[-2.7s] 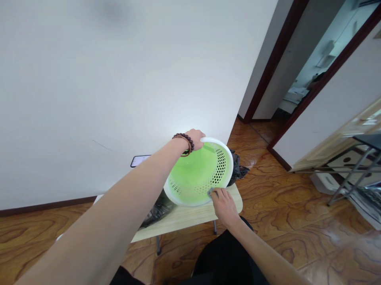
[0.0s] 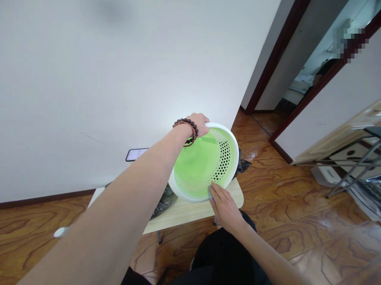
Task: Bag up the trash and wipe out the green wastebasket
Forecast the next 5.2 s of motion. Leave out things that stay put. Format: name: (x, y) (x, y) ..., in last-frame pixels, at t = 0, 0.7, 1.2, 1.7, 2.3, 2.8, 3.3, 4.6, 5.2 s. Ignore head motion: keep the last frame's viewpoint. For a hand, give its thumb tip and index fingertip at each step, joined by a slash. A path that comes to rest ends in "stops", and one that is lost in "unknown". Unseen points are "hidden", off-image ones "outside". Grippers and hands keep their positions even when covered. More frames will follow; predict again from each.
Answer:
small gray wiping cloth: (211, 193) (201, 199) (228, 165) (207, 191) (214, 186) (210, 189) (199, 194) (206, 194) (192, 194)
right hand: (214, 200)/(209, 187) (203, 205)/(199, 193) (235, 177)/(226, 170) (214, 198)/(205, 189) (218, 195)/(210, 186) (216, 197)/(208, 188) (205, 195)/(198, 190) (211, 199)/(204, 193) (199, 200)/(193, 193)

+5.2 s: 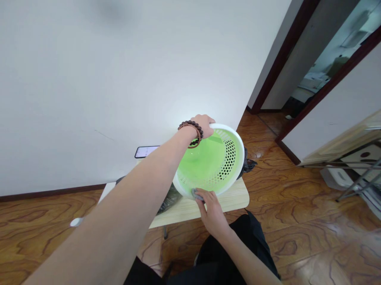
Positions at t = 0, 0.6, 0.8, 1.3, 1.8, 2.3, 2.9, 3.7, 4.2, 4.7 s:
small gray wiping cloth: (196, 194) (212, 191) (222, 183) (214, 190) (209, 194) (210, 192) (210, 192) (203, 192) (209, 192) (217, 189)
left hand: (209, 134)/(214, 130) (207, 133)/(212, 129) (207, 132)/(212, 129) (207, 132)/(213, 129) (207, 132)/(213, 127) (217, 132)/(211, 129) (224, 127)/(212, 128) stops
right hand: (203, 200)/(197, 193) (219, 196)/(212, 190) (226, 190)/(219, 184) (220, 192)/(214, 187) (218, 195)/(212, 189) (218, 194)/(212, 188) (218, 194)/(212, 188) (210, 193)/(205, 189) (214, 195)/(209, 190) (219, 196)/(215, 187)

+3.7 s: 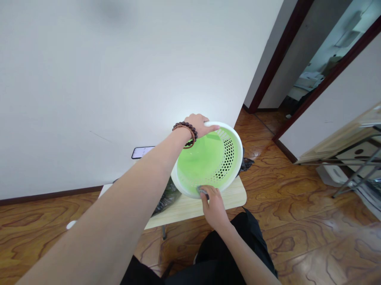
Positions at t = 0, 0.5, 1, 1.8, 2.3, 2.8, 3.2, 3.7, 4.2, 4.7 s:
small gray wiping cloth: (201, 191) (207, 191) (214, 188) (212, 192) (220, 185) (221, 185) (221, 187) (222, 180) (210, 191) (211, 190)
left hand: (219, 128)/(208, 129) (218, 127)/(208, 128) (219, 128)/(208, 128) (208, 128)/(205, 114) (177, 141)/(177, 123) (194, 130)/(199, 117) (201, 128)/(197, 126) (204, 129)/(202, 127) stops
right hand: (208, 192)/(203, 188) (212, 194)/(207, 189) (217, 195)/(212, 186) (213, 200)/(211, 190) (225, 190)/(219, 187) (227, 188)/(220, 185) (225, 190)/(219, 183) (225, 188)/(220, 179) (213, 196)/(208, 189) (213, 193)/(208, 188)

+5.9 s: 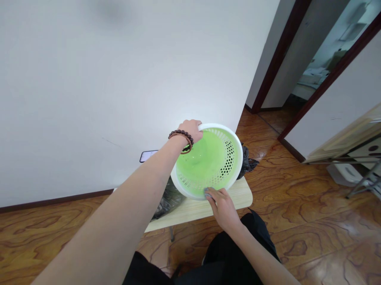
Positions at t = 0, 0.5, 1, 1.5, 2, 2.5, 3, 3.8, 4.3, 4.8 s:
small gray wiping cloth: (207, 192) (215, 189) (216, 188) (218, 188) (230, 176) (209, 189) (213, 188) (219, 188) (213, 190) (190, 184)
left hand: (203, 132)/(202, 129) (203, 132)/(202, 130) (202, 132)/(200, 130) (189, 138)/(185, 139) (196, 134)/(201, 119) (200, 133)/(201, 129) (195, 136)/(200, 127) (196, 137)/(201, 129) stops
right hand: (213, 195)/(207, 189) (218, 192)/(212, 186) (216, 192)/(211, 187) (220, 192)/(215, 187) (231, 182)/(227, 178) (214, 192)/(210, 189) (213, 187)/(211, 188) (217, 196)/(216, 187) (215, 196)/(212, 192) (194, 190)/(192, 181)

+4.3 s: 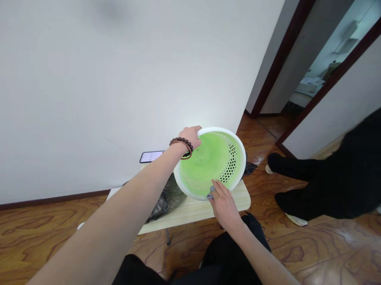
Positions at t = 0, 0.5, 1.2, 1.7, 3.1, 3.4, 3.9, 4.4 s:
small gray wiping cloth: (211, 192) (189, 185) (192, 189) (200, 193) (203, 195) (218, 186) (215, 187) (202, 194)
left hand: (196, 140)/(201, 134) (197, 140)/(201, 135) (194, 141)/(197, 135) (199, 137)/(195, 130) (199, 134)/(204, 129) (198, 134)/(201, 131) (195, 134)/(199, 130) (190, 138)/(193, 130)
right hand: (213, 198)/(210, 194) (192, 191)/(191, 183) (195, 197)/(192, 186) (204, 198)/(199, 193) (207, 201)/(201, 194) (223, 192)/(215, 186) (220, 194)/(211, 186) (209, 199)/(202, 191)

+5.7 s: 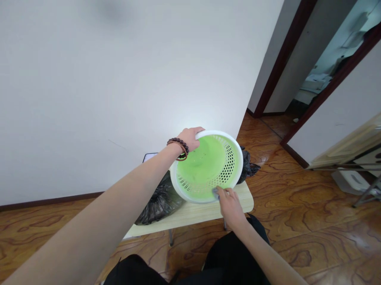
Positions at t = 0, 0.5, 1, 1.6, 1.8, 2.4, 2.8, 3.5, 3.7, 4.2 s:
small gray wiping cloth: (215, 192) (211, 194) (203, 197) (205, 197) (206, 196) (215, 194) (190, 197) (192, 196) (213, 194) (208, 195)
left hand: (197, 142)/(206, 134) (199, 142)/(206, 137) (199, 143)/(207, 137) (201, 143)/(208, 133) (204, 142)/(207, 131) (205, 142)/(207, 130) (198, 143)/(205, 131) (194, 144)/(202, 132) (192, 145)/(199, 132) (187, 147)/(187, 138)
right hand: (221, 199)/(213, 190) (217, 200)/(210, 194) (209, 203)/(203, 197) (210, 202)/(205, 195) (210, 200)/(206, 193) (221, 201)/(214, 194) (199, 202)/(192, 195) (200, 201)/(193, 195) (219, 201)/(211, 195) (214, 200)/(208, 194)

